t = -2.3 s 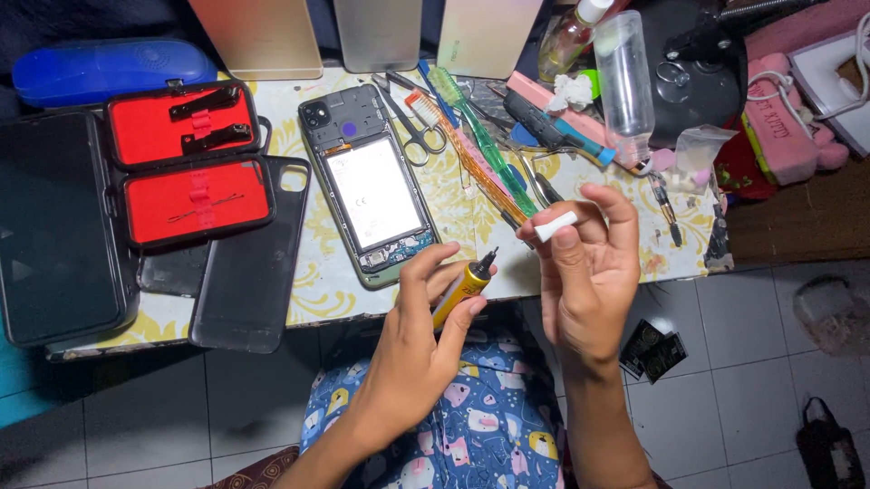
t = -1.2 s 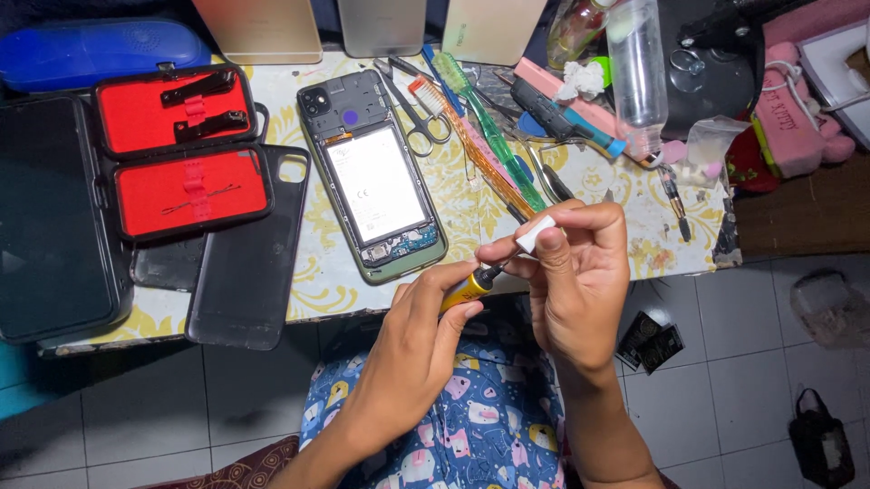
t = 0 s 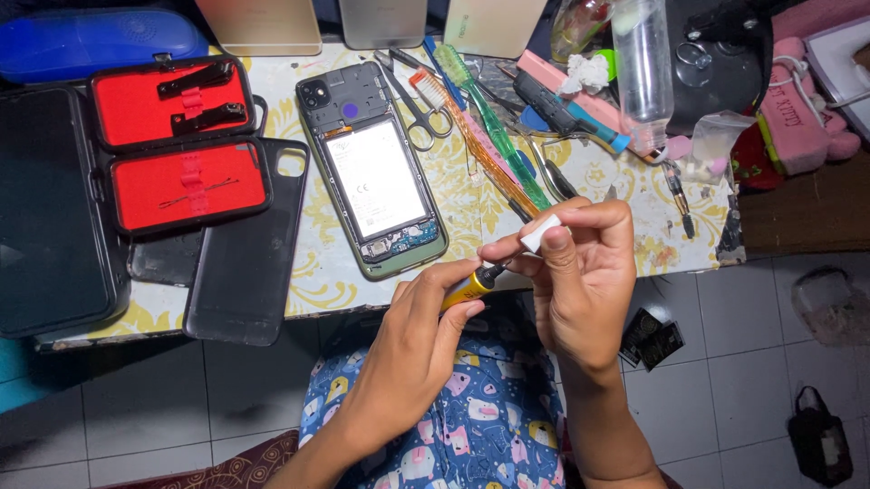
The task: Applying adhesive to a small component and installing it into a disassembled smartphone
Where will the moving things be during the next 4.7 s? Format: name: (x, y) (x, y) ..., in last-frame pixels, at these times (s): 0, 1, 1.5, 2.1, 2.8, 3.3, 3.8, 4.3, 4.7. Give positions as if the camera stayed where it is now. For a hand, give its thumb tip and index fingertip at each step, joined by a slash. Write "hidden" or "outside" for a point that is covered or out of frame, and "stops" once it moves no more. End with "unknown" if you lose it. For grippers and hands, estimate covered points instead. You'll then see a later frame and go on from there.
yellow and silver glue tube: (465, 289) (463, 296) (451, 296) (474, 312) (502, 355) (487, 316) (466, 274) (524, 87) (532, 87)
white glue tube cap: (541, 234) (531, 240) (486, 255) (510, 271) (537, 305) (549, 283) (510, 244) (564, 120) (578, 124)
left hand: (473, 307)/(474, 267) (467, 313)/(471, 273) (466, 300)/(465, 269) (494, 320)/(491, 287) (509, 352)/(516, 332) (518, 330)/(508, 306) (492, 275)/(471, 249) (356, 241)/(383, 230) (375, 241)/(393, 220)
right hand: (552, 229)/(564, 226) (540, 239)/(557, 233) (505, 255)/(490, 234) (508, 269)/(496, 255) (542, 310)/(511, 303) (543, 289)/(529, 303) (509, 244)/(484, 238) (551, 117)/(551, 106) (571, 126)/(563, 116)

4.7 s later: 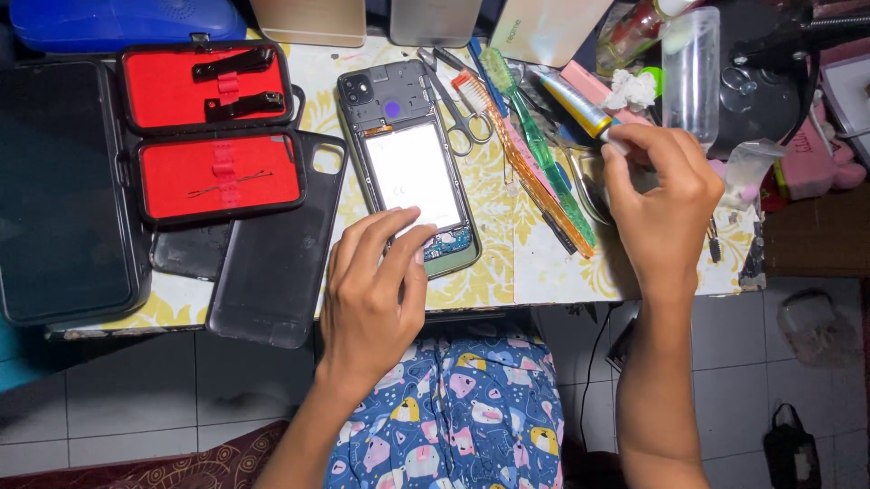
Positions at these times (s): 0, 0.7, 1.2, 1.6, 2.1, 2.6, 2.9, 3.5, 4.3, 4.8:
yellow and silver glue tube: (574, 103) (557, 109) stops
white glue tube cap: (618, 145) (602, 153) stops
small black precision screwdriver: (548, 217) (548, 217) (548, 217) (548, 222) (548, 223) (541, 214) (523, 232) (498, 234) (496, 229) (499, 226)
left hand: (412, 251)/(433, 232) (420, 255)/(435, 232) (423, 258)/(431, 228) (424, 261)/(433, 234) (427, 271)/(434, 242) (428, 268)/(434, 241) (424, 265)/(433, 244) stops
right hand: (616, 147)/(610, 138) (617, 149)/(613, 145) (594, 213)/(595, 195) (550, 238)/(565, 215) (569, 245)/(576, 242) (589, 228)/(580, 224) (519, 228)/(536, 222) (498, 229)/(518, 225) (496, 221)/(515, 217) (498, 221)/(516, 217)

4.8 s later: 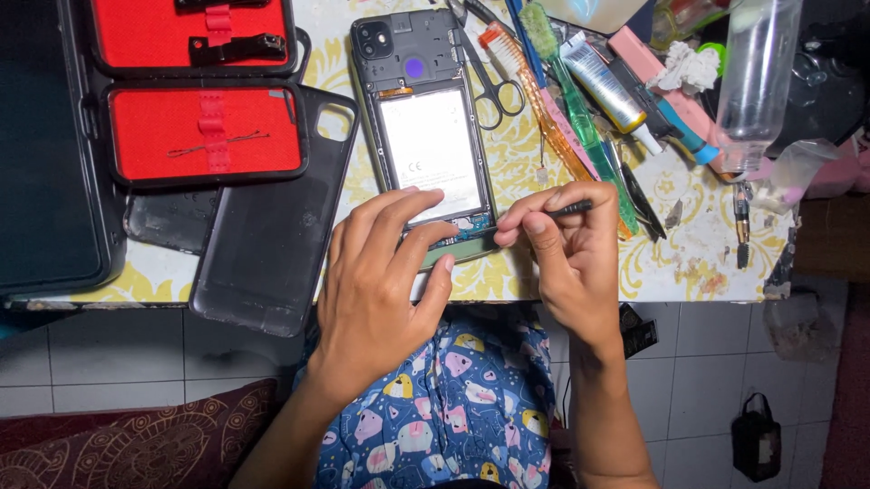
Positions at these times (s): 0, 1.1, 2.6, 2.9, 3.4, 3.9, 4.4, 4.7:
small black precision screwdriver: (530, 219) (526, 220) (540, 215) (545, 217) (544, 223) (531, 227) (563, 215) (550, 218)
left hand: (446, 252)/(454, 232) (442, 252)/(452, 231) (446, 253)/(457, 237) (446, 252)/(454, 241) (445, 254)/(466, 228) (447, 255)/(462, 225) (436, 264)/(475, 237) (438, 264)/(476, 236)
right hand: (532, 215)/(552, 212) (528, 214)/(550, 211) (541, 210)/(561, 208) (543, 212)/(564, 211) (543, 221)/(566, 217) (528, 223)/(550, 222) (562, 210)/(585, 213) (550, 212)/(572, 215)

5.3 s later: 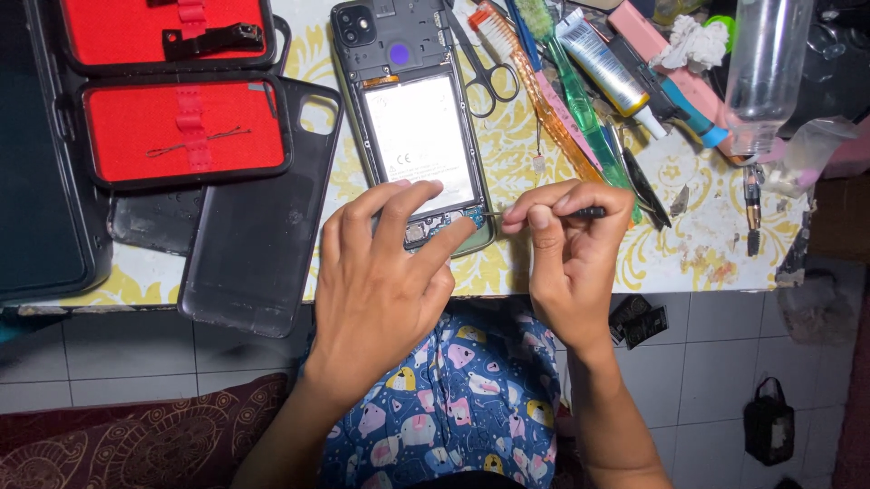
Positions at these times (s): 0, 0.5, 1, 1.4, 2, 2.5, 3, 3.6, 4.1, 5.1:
small black precision screwdriver: (544, 213) (544, 218) (617, 196) (529, 177) stops
left hand: (431, 258)/(467, 226) (437, 251)/(468, 224) (438, 250)/(468, 228) (469, 254)/(469, 230) (467, 250)/(470, 231) (467, 250)/(475, 223) (472, 252)/(464, 212) (469, 253)/(469, 219) (470, 258)/(469, 217) (459, 261)/(452, 242)
right hand: (543, 208)/(566, 210) (538, 213)/(563, 218) (629, 215)/(612, 197) (546, 199)/(525, 182) (498, 236)/(485, 213) (495, 234)/(485, 213) (499, 234)/(479, 210) (517, 224)/(490, 218) (540, 226)/(518, 217) (508, 249)/(491, 246)

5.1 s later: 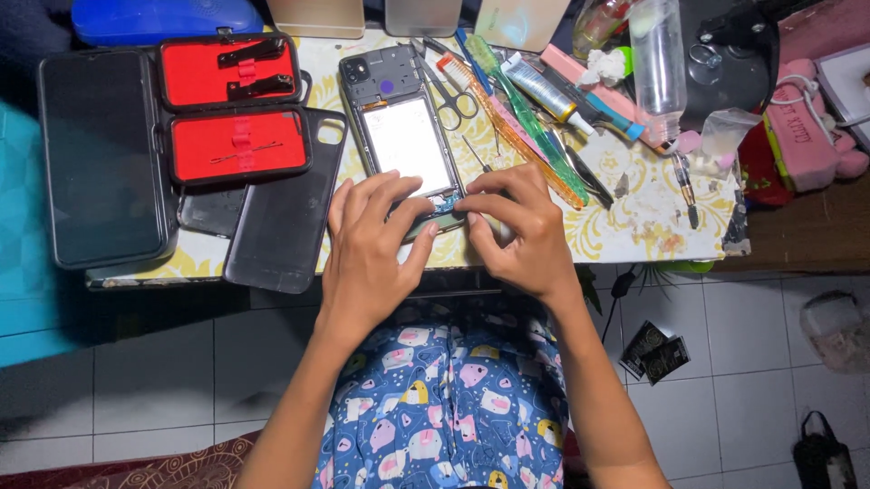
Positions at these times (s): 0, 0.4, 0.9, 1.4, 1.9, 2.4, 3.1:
left hand: (435, 226)/(429, 213) (436, 224)/(430, 212) (435, 224)/(436, 203) (434, 222)/(439, 196) (433, 222)/(441, 198) (432, 220)/(441, 199) (435, 216)/(442, 191)
right hand: (470, 212)/(457, 209) (457, 215)/(449, 211) (458, 208)/(446, 205) (459, 207)/(448, 202) (460, 212)/(447, 202) (468, 200)/(452, 189) (456, 198)/(451, 192)

